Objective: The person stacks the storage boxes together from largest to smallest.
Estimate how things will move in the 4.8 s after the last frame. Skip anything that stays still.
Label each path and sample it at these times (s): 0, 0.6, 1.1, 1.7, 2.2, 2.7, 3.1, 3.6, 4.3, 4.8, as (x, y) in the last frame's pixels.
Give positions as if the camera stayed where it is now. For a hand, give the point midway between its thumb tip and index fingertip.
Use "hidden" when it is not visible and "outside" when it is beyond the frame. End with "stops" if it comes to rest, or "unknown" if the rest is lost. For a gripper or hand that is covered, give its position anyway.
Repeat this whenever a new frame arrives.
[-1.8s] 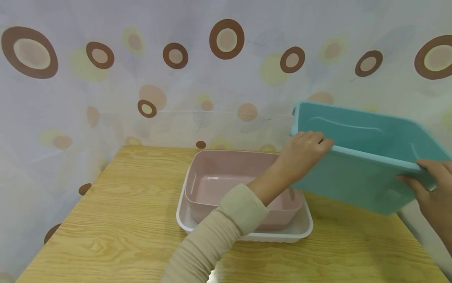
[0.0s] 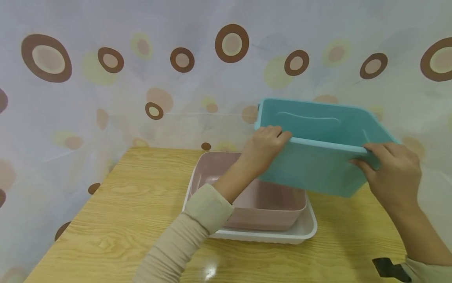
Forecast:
teal plastic storage box: (321, 145) (308, 143) (297, 142) (286, 141) (277, 141) (272, 141) (269, 143) (265, 146) (260, 150) (258, 153)
left hand: (285, 138) (272, 137) (263, 136) (253, 137) (245, 137) (239, 136) (238, 140) (235, 144) (230, 149) (228, 152)
right hand: (360, 154) (344, 151) (334, 148) (321, 146) (312, 147) (307, 147) (305, 149) (301, 153) (295, 157) (292, 160)

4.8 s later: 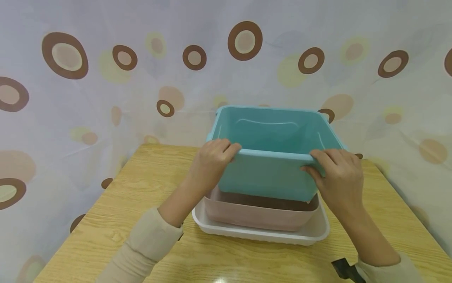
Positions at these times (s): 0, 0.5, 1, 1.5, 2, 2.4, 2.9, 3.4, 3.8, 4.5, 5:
teal plastic storage box: (272, 153) (270, 157) (268, 162) (266, 166) (265, 168) (264, 169) (264, 170) (263, 172) stops
left hand: (240, 151) (240, 156) (239, 163) (237, 166) (236, 171) (236, 174) (235, 176) (235, 178) (235, 180) (233, 181) (232, 183)
right hand: (307, 161) (306, 166) (302, 172) (299, 176) (297, 181) (295, 184) (294, 186) (293, 188) (293, 189) (291, 191) (289, 192)

